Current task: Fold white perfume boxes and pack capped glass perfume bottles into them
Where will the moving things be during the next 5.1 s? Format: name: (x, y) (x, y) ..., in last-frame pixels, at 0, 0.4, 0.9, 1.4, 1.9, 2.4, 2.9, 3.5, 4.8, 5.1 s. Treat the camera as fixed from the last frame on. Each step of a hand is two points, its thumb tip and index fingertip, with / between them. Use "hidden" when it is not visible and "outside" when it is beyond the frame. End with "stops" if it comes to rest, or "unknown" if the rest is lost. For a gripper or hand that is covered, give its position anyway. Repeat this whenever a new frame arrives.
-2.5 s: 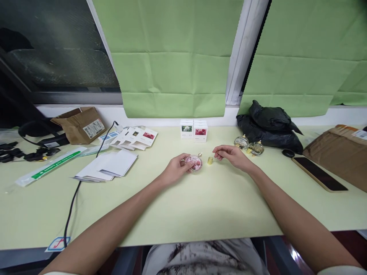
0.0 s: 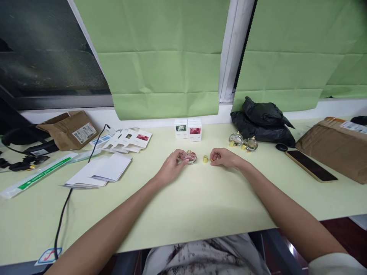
pink floral glass perfume bottle: (189, 158) (189, 155) (202, 151) (220, 147) (230, 145) (228, 145) (228, 145) (228, 145) (229, 143) (230, 143)
left hand: (188, 159)/(187, 155) (188, 156)/(187, 153) (196, 152)/(194, 146) (182, 158)/(182, 150) (185, 161)/(185, 153) stops
right hand: (211, 165)/(212, 161) (215, 158)/(213, 158) (207, 150)/(207, 142) (220, 145)/(223, 144) (229, 143)/(231, 140) (239, 134)/(237, 132) (236, 132)/(236, 131) unknown

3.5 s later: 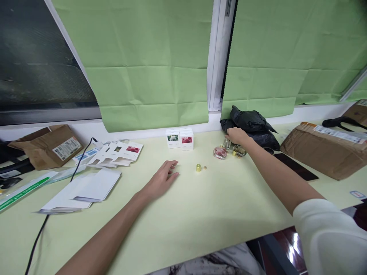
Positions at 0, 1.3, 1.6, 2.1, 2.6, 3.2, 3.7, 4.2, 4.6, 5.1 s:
gold bottle cap: (198, 167) (198, 167) (198, 167) (198, 167) (199, 165) (216, 156) stops
small gold spray nozzle: (205, 167) (205, 167) (205, 167) (205, 167) (203, 165) hidden hidden hidden (222, 156) (222, 156)
left hand: (177, 173)/(178, 165) (178, 173)/(179, 165) (178, 174)/(179, 166) (178, 174)/(179, 166) (178, 174)/(179, 165) (178, 174)/(179, 166) (178, 174)/(179, 167) (178, 174)/(179, 166) (185, 147)/(179, 139) (189, 142)/(182, 139)

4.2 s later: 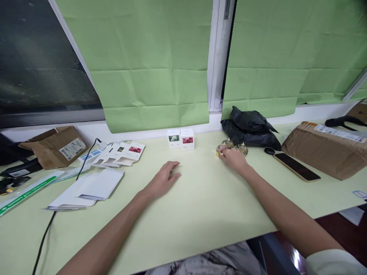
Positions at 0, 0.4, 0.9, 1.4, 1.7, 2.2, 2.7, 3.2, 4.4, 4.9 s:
white perfume box with red flower print: (188, 141) (188, 141) (190, 140) (195, 141) (196, 160) (191, 170) (188, 169) (182, 166) (181, 169) (163, 156)
left hand: (180, 173)/(180, 166) (187, 147)/(180, 139) (190, 142)/(183, 140) (194, 147)/(191, 143) (192, 167)/(200, 152) (197, 183)/(194, 160) (194, 181)/(191, 160) (190, 175)/(184, 156) (187, 180)/(185, 159) (168, 157)/(167, 152)
right hand: (220, 155)/(223, 157) (203, 165)/(203, 165) (203, 164)/(202, 162) (205, 161)/(203, 159) (201, 156)/(202, 163) (195, 165)/(197, 169) (200, 168)/(194, 160) (197, 166)/(198, 175) (203, 166)/(204, 168) (212, 158)/(212, 158)

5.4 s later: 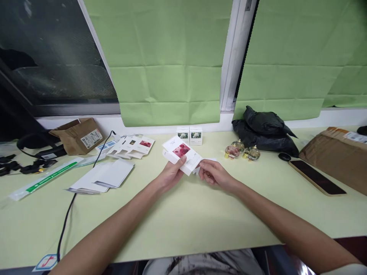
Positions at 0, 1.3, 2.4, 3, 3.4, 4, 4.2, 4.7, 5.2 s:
white perfume box with red flower print: (182, 154) (189, 159) (193, 161) (152, 148) (149, 147) (152, 146) stops
white cardboard box insert: (208, 163) (208, 163) (208, 163) (208, 163) (208, 163) (211, 169) (212, 184) (197, 171) (198, 174)
pink floral glass perfume bottle: hidden hidden hidden hidden hidden hidden (202, 168) (213, 162) (211, 162)
left hand: (185, 154)/(191, 151) (188, 154)/(195, 154) (187, 156)/(191, 159) (150, 140)/(145, 143) (147, 138)/(140, 140) (204, 178)/(205, 167) (204, 190)/(204, 187) (192, 170)/(190, 163) (194, 181)/(199, 172)
right hand: (199, 166)/(199, 172) (195, 178)/(201, 159) (204, 162)/(202, 165) (213, 155)/(212, 158) (216, 158)/(217, 160) (215, 155)/(213, 158) (206, 174)/(204, 159) (210, 168)/(208, 158) (210, 167)/(211, 157)

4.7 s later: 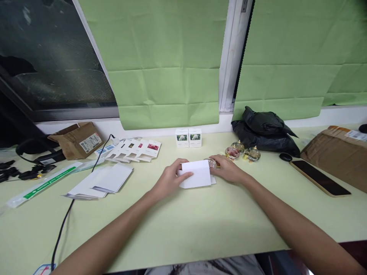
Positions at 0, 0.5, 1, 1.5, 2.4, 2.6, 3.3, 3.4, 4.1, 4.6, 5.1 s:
white cardboard box insert: (196, 174) (197, 176) (135, 172) (122, 180) stops
pink floral glass perfume bottle: (213, 164) (211, 164) (211, 164) (211, 165) (194, 176) (194, 175) (198, 175) (197, 175) (198, 176) (194, 174) (195, 177)
left hand: (191, 173)/(189, 166) (193, 184)/(199, 175) (128, 165)/(127, 166) (112, 176)/(106, 175) (202, 181)/(199, 169) (203, 180)/(198, 173) (204, 181)/(199, 175) (203, 179)/(197, 175) (204, 181)/(198, 177) (201, 172)/(200, 172) (201, 171)/(200, 177)
right hand: (210, 170)/(208, 160) (210, 169)/(211, 159) (210, 169)/(211, 159) (210, 170)/(211, 159) (202, 175)/(198, 162) (201, 172)/(199, 165) (210, 165)/(208, 161) (212, 169)/(210, 167) (201, 172)/(199, 171) (206, 168)/(200, 167) (213, 165)/(208, 166)

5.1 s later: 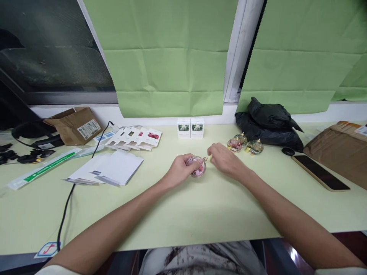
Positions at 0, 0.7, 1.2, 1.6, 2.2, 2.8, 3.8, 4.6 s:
pink floral glass perfume bottle: (197, 167) (194, 161) (199, 167) (199, 171) (226, 172) (249, 152) (252, 150) hidden
gold bottle cap: (209, 158) (209, 158) (209, 158) (209, 158) (209, 158) (209, 158) (213, 158) (241, 151)
left hand: (203, 160)/(201, 167) (199, 162)/(198, 157) (203, 172)/(202, 164) (173, 141)/(189, 150) (177, 142)/(189, 152) (181, 145)/(191, 154) (182, 145)/(191, 155) (184, 147)/(192, 156)
right hand: (214, 156)/(209, 157) (221, 167)/(221, 167) (204, 168)/(204, 162) (203, 168)/(204, 166) (228, 170)/(231, 166) (251, 147)/(252, 147) (216, 159)/(217, 151) (244, 154)/(241, 154)

